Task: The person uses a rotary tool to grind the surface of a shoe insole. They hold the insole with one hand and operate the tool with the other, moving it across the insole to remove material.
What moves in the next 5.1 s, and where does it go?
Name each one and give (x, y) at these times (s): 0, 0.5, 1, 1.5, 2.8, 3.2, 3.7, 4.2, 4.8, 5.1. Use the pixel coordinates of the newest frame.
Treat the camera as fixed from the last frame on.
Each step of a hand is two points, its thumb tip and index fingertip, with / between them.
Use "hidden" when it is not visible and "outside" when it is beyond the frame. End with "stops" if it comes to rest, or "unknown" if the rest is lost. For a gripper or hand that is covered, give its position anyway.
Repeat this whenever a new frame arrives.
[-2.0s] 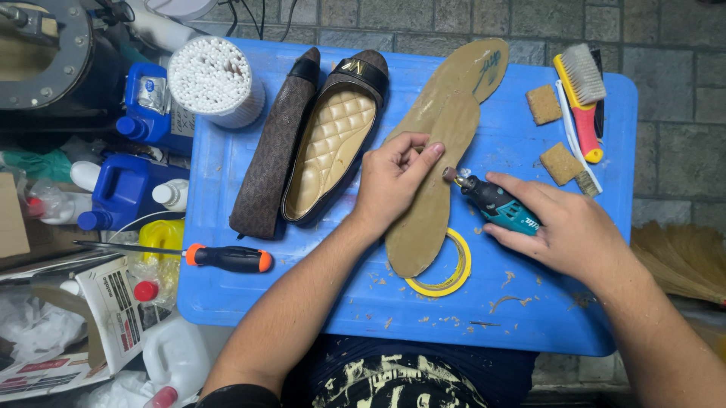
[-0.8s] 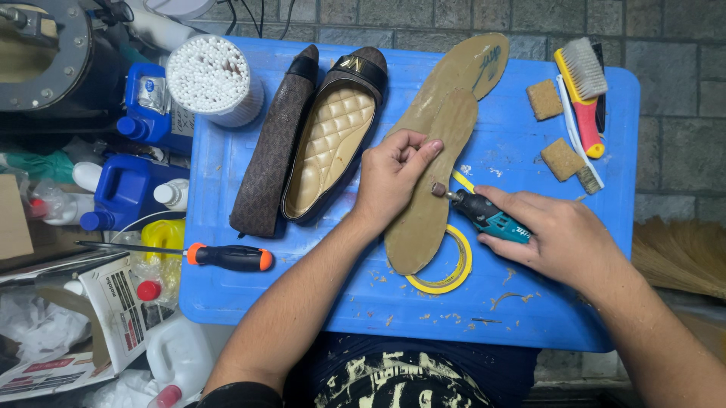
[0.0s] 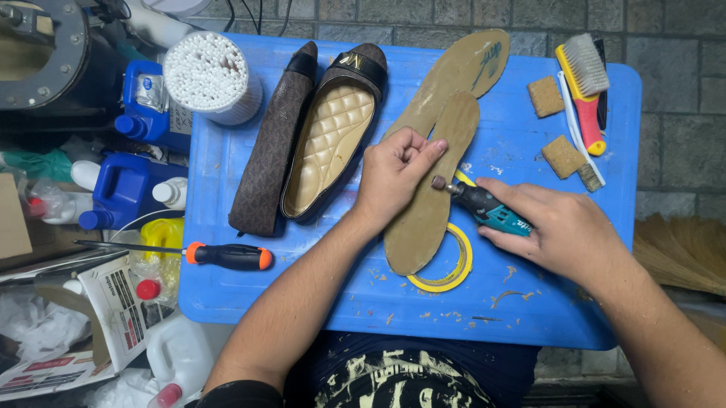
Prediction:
tan shoe insole: (429, 185) (428, 185) (429, 183) (430, 184) (453, 165) (455, 154) (441, 128) stops
teal and black rotary tool: (493, 212) (485, 227) (491, 215) (486, 220) (540, 226) (539, 196) (509, 180) (501, 178) (501, 187) (495, 200)
left hand: (441, 147)/(430, 159) (440, 145)/(427, 158) (441, 145)/(429, 159) (441, 143)/(427, 161) (442, 179)/(447, 147) (435, 156)/(437, 129) (415, 133)/(423, 129) (421, 136)/(428, 129) (422, 134)/(424, 126) (419, 133)/(423, 125)
right hand: (485, 236)/(479, 181) (481, 249)/(473, 200) (483, 239)/(479, 186) (478, 242)/(474, 191) (521, 245)/(534, 191) (520, 221)/(531, 162) (497, 202)/(500, 148) (488, 200)/(492, 146) (488, 210)/(489, 155) (483, 223)/(483, 168)

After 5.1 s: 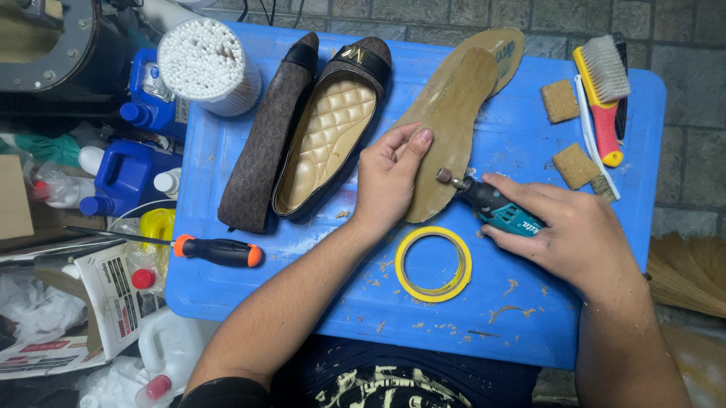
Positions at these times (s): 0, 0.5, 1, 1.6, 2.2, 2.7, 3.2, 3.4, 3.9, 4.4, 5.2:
tan shoe insole: (449, 135) (445, 132) (445, 132) (441, 127) (441, 123) (440, 123) (440, 121) (438, 121) (435, 117) (457, 135) (458, 134)
teal and black rotary tool: (501, 210) (500, 210) (499, 213) (497, 209) (494, 212) (486, 223) (485, 226) (481, 233) (488, 221) (527, 194) (512, 200)
left hand: (426, 135)/(431, 127) (423, 133)/(429, 123) (424, 133)/(429, 123) (422, 129)/(428, 119) (419, 126)/(424, 116) (415, 127)/(422, 121) (414, 118)/(421, 113) (412, 117)/(418, 110) (412, 117)/(418, 111) (427, 132)/(443, 130) (433, 136)/(443, 130)
right hand: (488, 233)/(491, 175) (486, 234)/(486, 176) (487, 237)/(486, 181) (485, 231)/(485, 174) (482, 233)/(478, 177) (479, 245)/(469, 191) (479, 250)/(467, 196) (474, 258)/(460, 203) (480, 241)/(472, 188) (507, 212)/(522, 154) (496, 223)/(505, 164)

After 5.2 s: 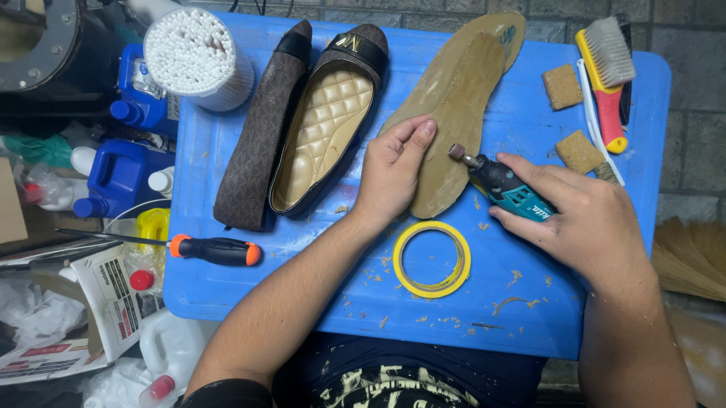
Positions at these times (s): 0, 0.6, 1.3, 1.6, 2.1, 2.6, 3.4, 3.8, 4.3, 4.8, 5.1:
tan shoe insole: (455, 126) (451, 125) (454, 125) (448, 118) (446, 138) (458, 162) (439, 194) (423, 203) stops
teal and black rotary tool: (512, 192) (506, 204) (512, 199) (521, 209) (589, 164) (604, 156) (587, 180) (532, 172) (515, 182) stops
left hand: (429, 129)/(440, 122) (427, 125)/(434, 119) (426, 126)/(432, 119) (422, 124)/(432, 109) (454, 175)/(426, 143) (476, 197)/(496, 155) (459, 128)/(474, 120) (436, 137)/(452, 126) stops
right hand: (496, 215)/(504, 156) (490, 229)/(495, 170) (495, 223)/(500, 165) (506, 231)/(506, 169) (550, 175)/(606, 128) (560, 163)/(624, 115) (556, 199)/(592, 143) (513, 193)/(527, 136) (500, 207)/(504, 150) (503, 199)/(514, 144) (501, 204)/(508, 150)

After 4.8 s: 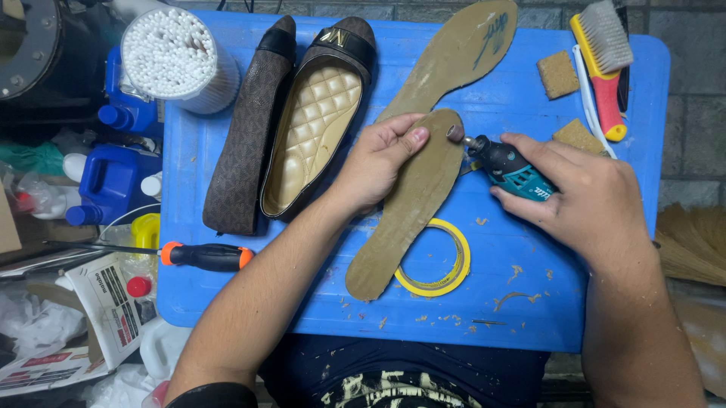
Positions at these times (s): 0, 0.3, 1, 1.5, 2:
teal and black rotary tool: (515, 173) (511, 175) (497, 195) (490, 202) (533, 170)
left hand: (423, 133)/(441, 123) (423, 133)/(439, 122) (414, 125)/(431, 115) (409, 117)/(429, 108) (422, 124)/(437, 123)
right hand: (498, 193)/(507, 137) (495, 198)/(501, 144) (486, 218)/(483, 164) (481, 226)/(475, 172) (511, 195)/(532, 129)

